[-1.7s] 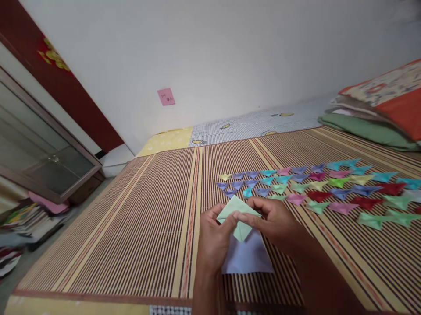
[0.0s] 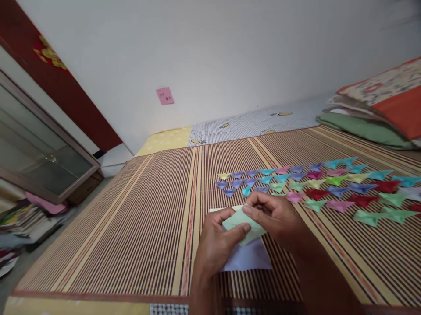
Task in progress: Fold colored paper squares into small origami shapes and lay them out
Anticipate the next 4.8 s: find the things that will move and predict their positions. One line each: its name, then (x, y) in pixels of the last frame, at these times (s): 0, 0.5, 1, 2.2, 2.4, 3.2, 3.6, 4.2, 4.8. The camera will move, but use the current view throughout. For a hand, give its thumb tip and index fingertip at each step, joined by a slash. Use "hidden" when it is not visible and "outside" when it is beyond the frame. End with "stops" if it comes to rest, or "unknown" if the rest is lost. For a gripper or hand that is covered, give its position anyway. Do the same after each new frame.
light green origami paper: (243, 224) (231, 199) (234, 203) (229, 201) (228, 196) (229, 199) (227, 200) (226, 205) (225, 204)
left hand: (251, 224)/(247, 228) (235, 205)/(232, 202) (238, 205)/(237, 206) (224, 203)/(228, 211) (222, 199)/(222, 204) (224, 201)/(219, 206) (225, 201)/(215, 201) (228, 203)/(229, 209) (223, 201)/(225, 212)
right hand: (243, 205)/(249, 215) (240, 209)/(247, 215) (239, 211)/(237, 201) (236, 202)/(242, 208) (237, 201)/(241, 208) (237, 198)/(243, 210) (237, 199)/(245, 212) (235, 204)/(242, 215) (229, 209)/(233, 217)

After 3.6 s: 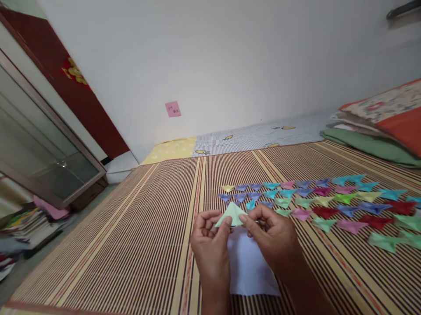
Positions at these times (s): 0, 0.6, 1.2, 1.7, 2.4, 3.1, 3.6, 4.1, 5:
light green origami paper: (232, 214) (231, 220) (230, 219) (233, 222) (239, 219) (229, 221) (244, 231) (251, 224) (255, 218)
left hand: (230, 216)/(220, 215) (232, 217)/(233, 225) (228, 215)/(229, 227) (235, 218)/(233, 233) (233, 216)/(235, 231) (228, 217)/(229, 231) (256, 237)/(246, 236) (247, 224)/(251, 230) (253, 217)/(255, 218)
right hand: (242, 214)/(250, 229) (240, 219)/(248, 231) (233, 224)/(238, 233) (242, 227)/(245, 233) (239, 225)/(239, 231) (246, 226)/(254, 240) (244, 216)/(248, 229) (250, 207)/(254, 221) (258, 200)/(256, 217)

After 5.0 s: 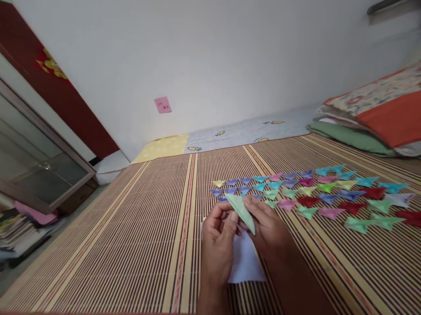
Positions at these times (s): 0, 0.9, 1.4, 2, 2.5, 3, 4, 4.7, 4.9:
light green origami paper: (241, 211) (228, 207) (230, 209) (226, 211) (244, 217) (248, 221) (226, 213) (217, 214) (221, 219)
left hand: (239, 210)/(241, 211) (225, 209)/(222, 194) (222, 214)/(234, 202) (231, 210)/(231, 219) (251, 216)/(252, 222) (256, 216)/(264, 227) (222, 207)/(224, 215) (209, 205)/(212, 212) (214, 207)/(218, 220)
right hand: (243, 193)/(242, 210) (235, 208)/(234, 208) (238, 205)/(232, 203) (234, 205)/(229, 208) (244, 202)/(245, 214) (243, 201)/(245, 213) (232, 210)/(237, 224) (223, 219)/(232, 233) (225, 214)/(231, 227)

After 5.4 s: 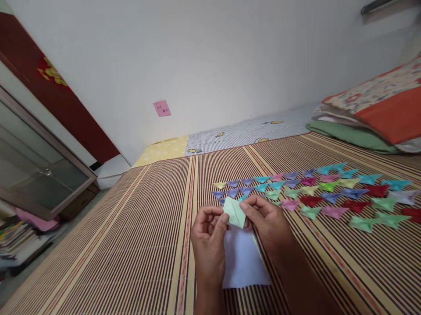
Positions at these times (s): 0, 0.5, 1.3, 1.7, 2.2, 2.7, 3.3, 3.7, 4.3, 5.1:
light green origami paper: (235, 212) (230, 214) (230, 215) (228, 217) (230, 221) (233, 224) (232, 223) (230, 223) (234, 223) (235, 225)
left hand: (227, 212)/(222, 214) (227, 214)/(224, 216) (229, 224)/(226, 211) (223, 217)/(225, 215) (227, 216)/(228, 225) (231, 217)/(227, 225) (227, 216)/(221, 217) (228, 217)/(230, 213) (229, 216)/(229, 208) (226, 216)/(230, 213)
right hand: (239, 202)/(241, 212) (235, 207)/(238, 208) (240, 215)/(235, 210) (236, 216)/(234, 215) (232, 214)/(231, 217) (233, 215)/(236, 221) (233, 213)/(234, 220) (232, 214)/(234, 221) (232, 213)/(234, 218) (232, 212)/(233, 206)

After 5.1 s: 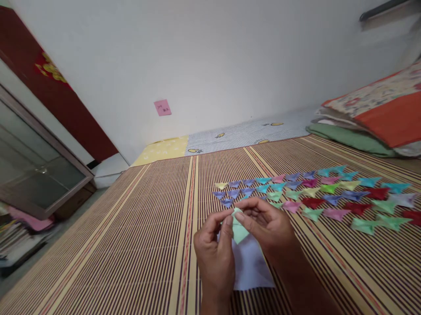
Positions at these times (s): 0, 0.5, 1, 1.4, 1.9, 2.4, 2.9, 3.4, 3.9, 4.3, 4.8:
light green origami paper: (239, 226) (241, 225) (241, 229) (229, 223) (230, 225) (235, 226) (234, 233) (229, 223) (225, 211) (222, 218) (221, 219)
left hand: (230, 216)/(234, 213) (231, 215)/(231, 217) (237, 218)/(237, 219) (222, 213)/(225, 225) (222, 214)/(225, 226) (229, 221)/(229, 231) (228, 219)/(229, 228) (221, 219)/(218, 227) (227, 219)/(220, 222) (221, 217)/(220, 216) (217, 223)/(222, 216)
right hand: (236, 212)/(237, 207) (237, 214)/(238, 216) (237, 212)/(239, 222) (234, 215)/(235, 224) (228, 220)/(231, 226) (231, 221)/(234, 231) (228, 226)/(237, 239) (235, 211)/(235, 215) (233, 215)/(235, 221) (232, 216)/(230, 223) (233, 219)/(226, 218)

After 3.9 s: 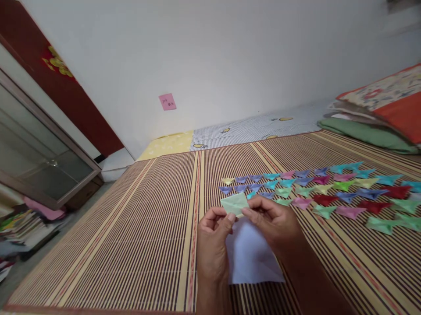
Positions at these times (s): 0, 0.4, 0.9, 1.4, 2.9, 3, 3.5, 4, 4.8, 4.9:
light green origami paper: (235, 205) (232, 212) (231, 212) (232, 208) (234, 207) (234, 207) (233, 210) (234, 210) stops
left hand: (236, 212)/(229, 216) (231, 211)/(229, 210) (227, 217)/(232, 209) (229, 214)/(241, 218) (230, 213)/(235, 212) (230, 213)/(237, 216) (227, 213)/(226, 211) (226, 213)/(227, 206) (224, 210)/(222, 207) (224, 210)/(222, 208)
right hand: (243, 209)/(245, 215) (242, 210)/(240, 217) (243, 213)/(236, 212) (242, 212)/(240, 220) (241, 210)/(243, 216) (242, 210)/(244, 216) (239, 211)/(242, 217) (239, 211)/(241, 217) (242, 210)/(244, 223) (243, 211)/(246, 224)

